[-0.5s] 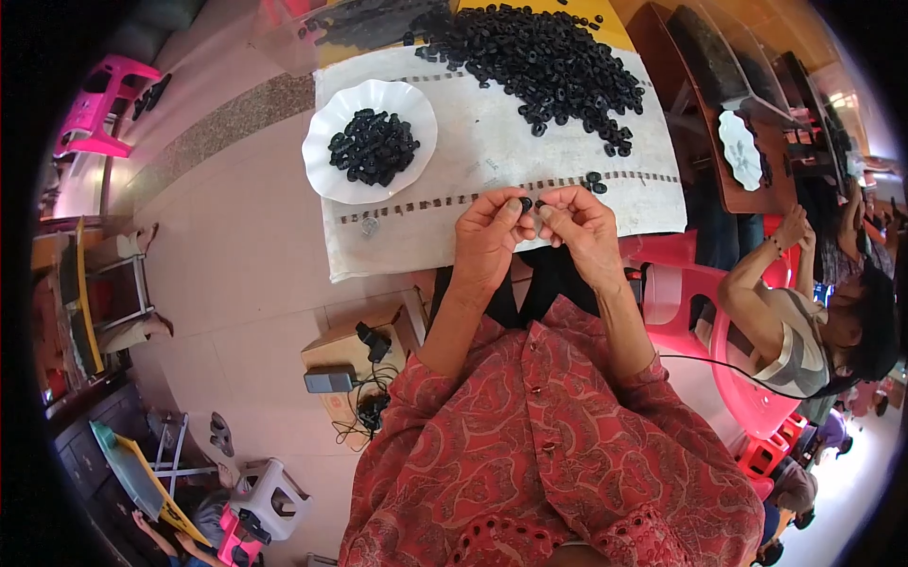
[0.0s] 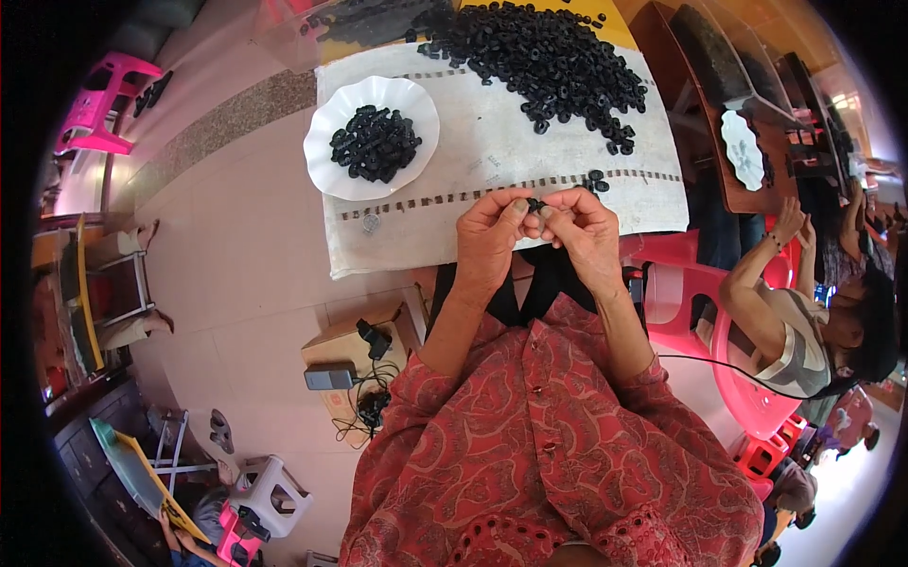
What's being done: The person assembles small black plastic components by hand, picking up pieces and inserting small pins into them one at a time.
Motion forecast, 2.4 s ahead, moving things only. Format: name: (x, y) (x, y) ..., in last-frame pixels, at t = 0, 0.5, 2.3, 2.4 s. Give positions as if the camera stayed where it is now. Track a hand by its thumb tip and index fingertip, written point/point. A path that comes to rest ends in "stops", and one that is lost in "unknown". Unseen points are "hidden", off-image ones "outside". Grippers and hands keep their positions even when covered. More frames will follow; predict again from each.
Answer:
left hand: (521, 205)/(528, 195) (524, 210)/(530, 200) (541, 212)/(547, 208) (539, 208)/(545, 204)
right hand: (548, 210)/(546, 205) (548, 217)/(546, 213) (561, 223)/(565, 228) (560, 220)/(563, 224)

